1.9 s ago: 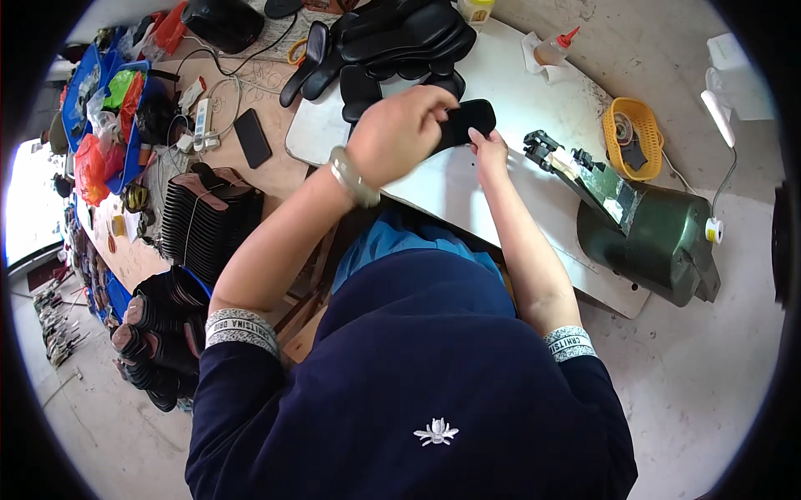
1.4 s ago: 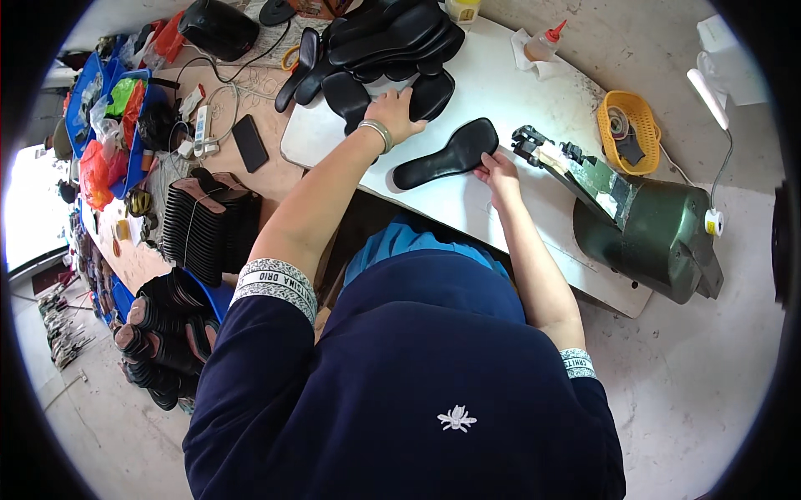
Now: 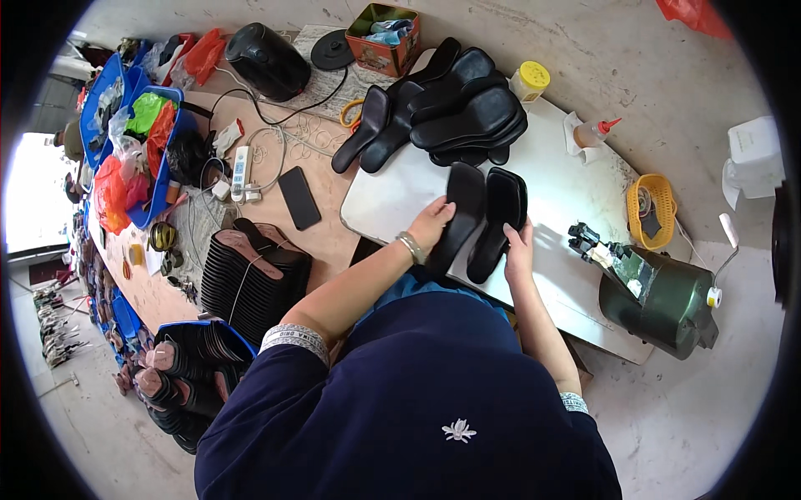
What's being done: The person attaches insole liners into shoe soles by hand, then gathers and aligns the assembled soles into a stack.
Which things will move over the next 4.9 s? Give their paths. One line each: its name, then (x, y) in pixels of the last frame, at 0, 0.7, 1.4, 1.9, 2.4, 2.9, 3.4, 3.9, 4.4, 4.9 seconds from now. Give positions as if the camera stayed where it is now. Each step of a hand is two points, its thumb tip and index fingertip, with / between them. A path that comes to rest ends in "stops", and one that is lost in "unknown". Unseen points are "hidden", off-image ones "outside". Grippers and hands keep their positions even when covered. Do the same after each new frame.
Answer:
stack of black shoe soles: (499, 219) (482, 212) (520, 219) (523, 209) (527, 212) (511, 213) (519, 213) (512, 246) (511, 231) (518, 243)
bunch of black shoe soles: (468, 122) (468, 122) (468, 122) (492, 125) (481, 132) (497, 207) hidden hidden hidden hidden
left hand: (450, 205)/(454, 199) (361, 150)/(346, 128) (380, 149)/(358, 120) (463, 147)/(478, 104) (470, 177)/(467, 120) (506, 232)/(492, 208) (523, 228)/(505, 200) (510, 284)/(513, 241) (519, 235)/(496, 208) (471, 194)/(470, 160)
right hand: (502, 234)/(520, 212) (488, 248)/(512, 220) (507, 243)/(532, 228) (510, 225)/(529, 218) (513, 229)/(531, 222) (513, 232)/(531, 222) (521, 238)/(548, 222) (506, 275)/(549, 239) (519, 255)/(530, 236) (537, 277)/(561, 264)

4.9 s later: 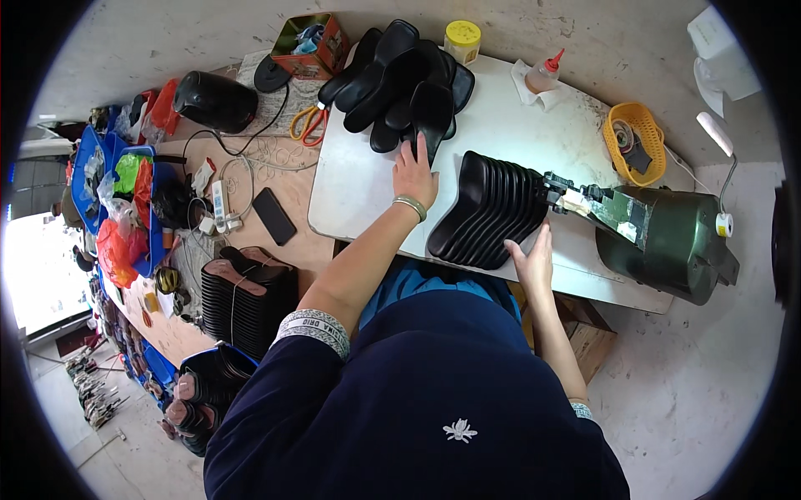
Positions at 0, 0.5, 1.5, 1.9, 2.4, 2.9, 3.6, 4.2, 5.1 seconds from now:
stack of black shoe soles: (493, 210) (497, 203) (497, 203) (497, 203) (479, 208) (450, 189) (455, 201) (472, 187) (460, 192)
pile of black shoe soles: (403, 87) (409, 80) (429, 174) (428, 181) (438, 193) hidden hidden hidden hidden
black shoe sole: hidden hidden (366, 128) (366, 128) (366, 128) (366, 128) (366, 128) (366, 128) (386, 185)
left hand: (432, 172)/(420, 138) (384, 92)/(368, 50) (419, 189)/(404, 156) (427, 190)/(407, 149) (441, 218)/(432, 185) (436, 200)/(411, 178) (446, 245)/(416, 182) (404, 146)/(394, 122) (387, 136)/(370, 93)
right hand: (520, 241)/(543, 222) (455, 110)/(475, 115) (431, 195)/(451, 178) (432, 195)/(452, 180) (551, 222)/(561, 217) (493, 200)/(499, 185) (491, 236)/(508, 202) (504, 200)/(506, 193) (494, 202)/(504, 194)

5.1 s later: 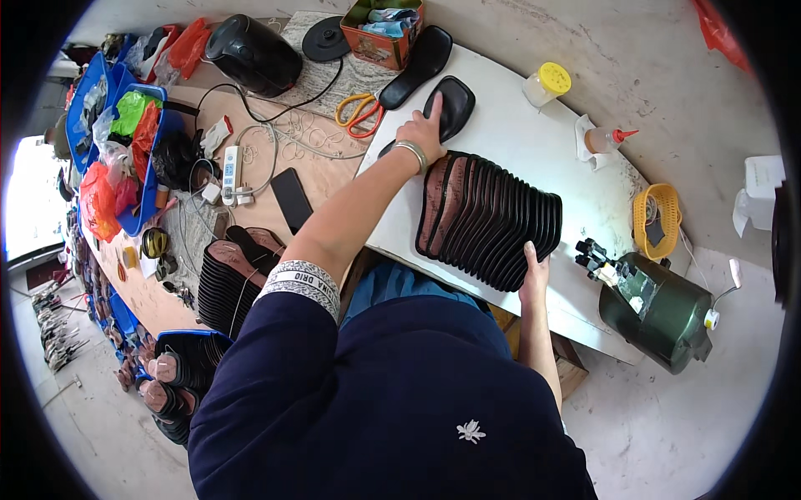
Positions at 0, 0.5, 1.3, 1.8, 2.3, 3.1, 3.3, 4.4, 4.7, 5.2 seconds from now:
stack of black shoe soles: (492, 221) (501, 220) (478, 159) (484, 168) (479, 221) (503, 229) (492, 238) (451, 228) (444, 261) (448, 271)
black shoe sole: (434, 119) (427, 204) hidden hidden hidden hidden hidden hidden hidden hidden
black shoe sole: (418, 66) (418, 66) (425, 63) (439, 121) (424, 193) hidden hidden hidden hidden hidden
left hand: (438, 148)/(431, 98) (443, 205)/(437, 183) (418, 82)/(410, 59) (437, 137)/(431, 113) (442, 194)/(419, 178) (464, 278)/(438, 221) (473, 279)/(455, 233) (442, 197)/(425, 181) (445, 221)/(437, 208) (439, 221)/(433, 214)
right hand: (529, 244)/(534, 234) (530, 243)/(535, 234) (502, 186)/(514, 180) (514, 193)/(529, 186) (521, 230)/(534, 218) (530, 280)/(581, 237) (512, 288)/(567, 248) (479, 270)/(494, 246) (510, 312)/(503, 311) (535, 240)/(531, 241)

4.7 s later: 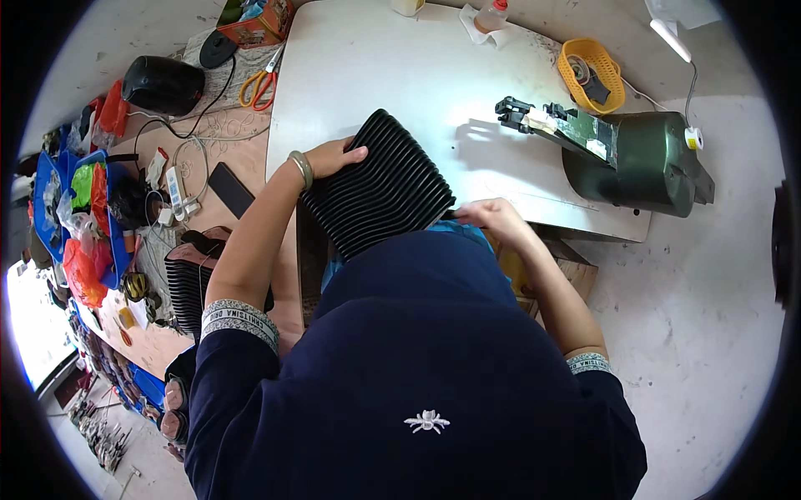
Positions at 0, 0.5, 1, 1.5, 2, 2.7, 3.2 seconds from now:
stack of black shoe soles: (379, 187) (384, 195) (379, 232) (368, 220) (356, 217) (395, 187) (398, 155)
white tying string: hidden (446, 151) (317, 208) (333, 173) (358, 197) (402, 169) (417, 153)
left hand: (360, 146)/(358, 143) (349, 143)/(349, 145) (334, 207)/(332, 204) (322, 194)/(323, 201) (307, 207)/(307, 209) (362, 164)/(357, 157) (414, 197)/(400, 203)
right hand: (463, 211)/(459, 215) (455, 128)/(452, 131) (309, 211)/(306, 213) (351, 190)/(307, 156) (430, 207)/(402, 175) (349, 187)/(335, 161) (398, 124)/(414, 113)

